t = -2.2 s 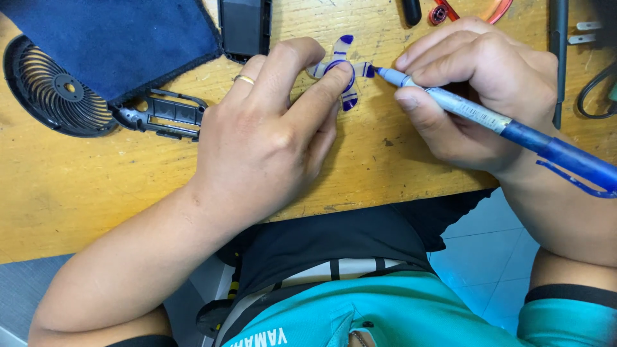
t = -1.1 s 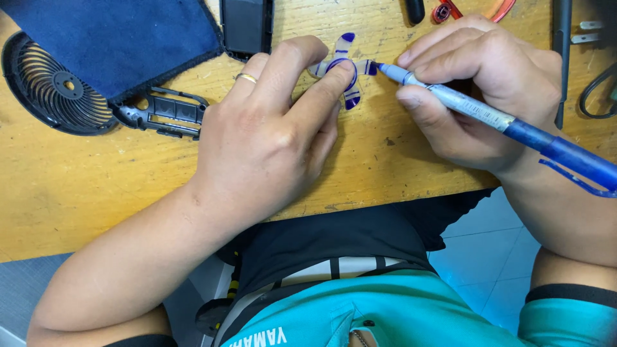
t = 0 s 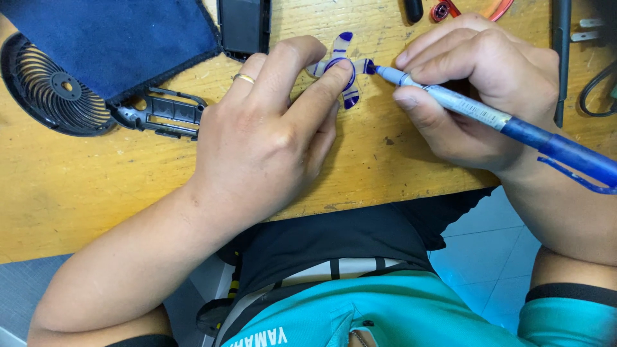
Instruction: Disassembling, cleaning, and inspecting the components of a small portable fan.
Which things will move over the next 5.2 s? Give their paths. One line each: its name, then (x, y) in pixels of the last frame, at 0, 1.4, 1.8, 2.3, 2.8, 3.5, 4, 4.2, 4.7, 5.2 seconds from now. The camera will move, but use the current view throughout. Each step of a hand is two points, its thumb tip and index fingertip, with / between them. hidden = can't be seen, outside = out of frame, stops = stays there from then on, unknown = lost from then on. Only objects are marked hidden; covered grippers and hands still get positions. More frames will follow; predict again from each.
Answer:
blue marker pen: (497, 120) (502, 115) (505, 116) (502, 119) (500, 118) (507, 118) (519, 114) (500, 125) (495, 126) (494, 126)
right hand: (392, 90)/(420, 83) (393, 86)/(422, 72) (393, 88)/(422, 74) (391, 90)/(421, 81) (393, 92)/(419, 83) (393, 92)/(423, 81) (405, 86)/(430, 79) (388, 100)/(421, 83) (387, 100)/(419, 78) (383, 96)/(418, 79)

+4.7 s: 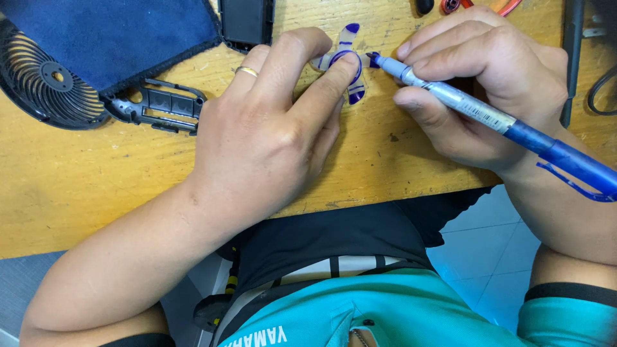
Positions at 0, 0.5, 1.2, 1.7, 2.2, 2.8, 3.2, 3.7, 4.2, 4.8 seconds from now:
blue marker pen: (499, 122) (498, 122) (497, 124) (536, 108) (532, 116) (523, 123) (519, 127) (516, 126) stops
left hand: (332, 95)/(348, 54) (331, 94)/(346, 55) (334, 93)/(346, 54) (333, 95)/(347, 59) (333, 106)/(351, 67) (344, 92)/(348, 69) stops
right hand: (391, 96)/(423, 74) (387, 93)/(422, 75) (386, 92)/(420, 83) (419, 89)/(454, 54) (420, 88)/(442, 74) (408, 94)/(436, 79) (402, 95)/(434, 82) (397, 93)/(431, 83) (400, 95)/(433, 82) (397, 97)/(433, 88)

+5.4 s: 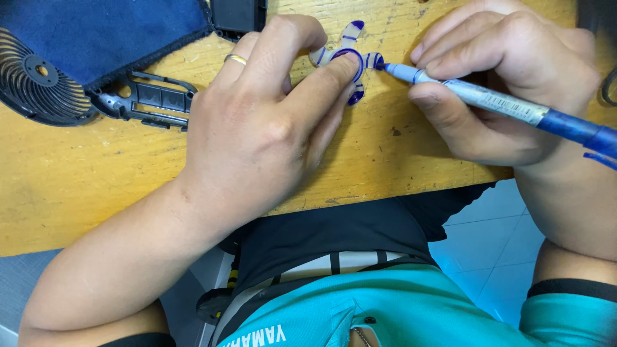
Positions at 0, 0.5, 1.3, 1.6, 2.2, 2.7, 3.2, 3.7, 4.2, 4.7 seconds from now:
right hand: (405, 88)/(437, 73) (409, 84)/(440, 67) (411, 83)/(443, 64) (413, 83)/(445, 64) (410, 83)/(442, 64) (404, 88)/(440, 70) (405, 89)/(441, 65) (398, 89)/(435, 75) (402, 87)/(438, 66) (405, 89)/(439, 74)

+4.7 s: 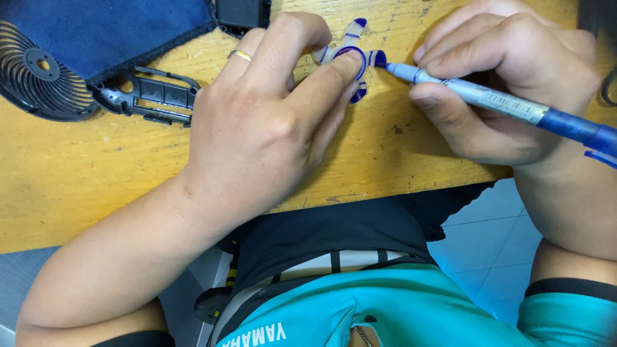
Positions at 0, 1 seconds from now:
blue marker pen: (530, 112) (518, 117)

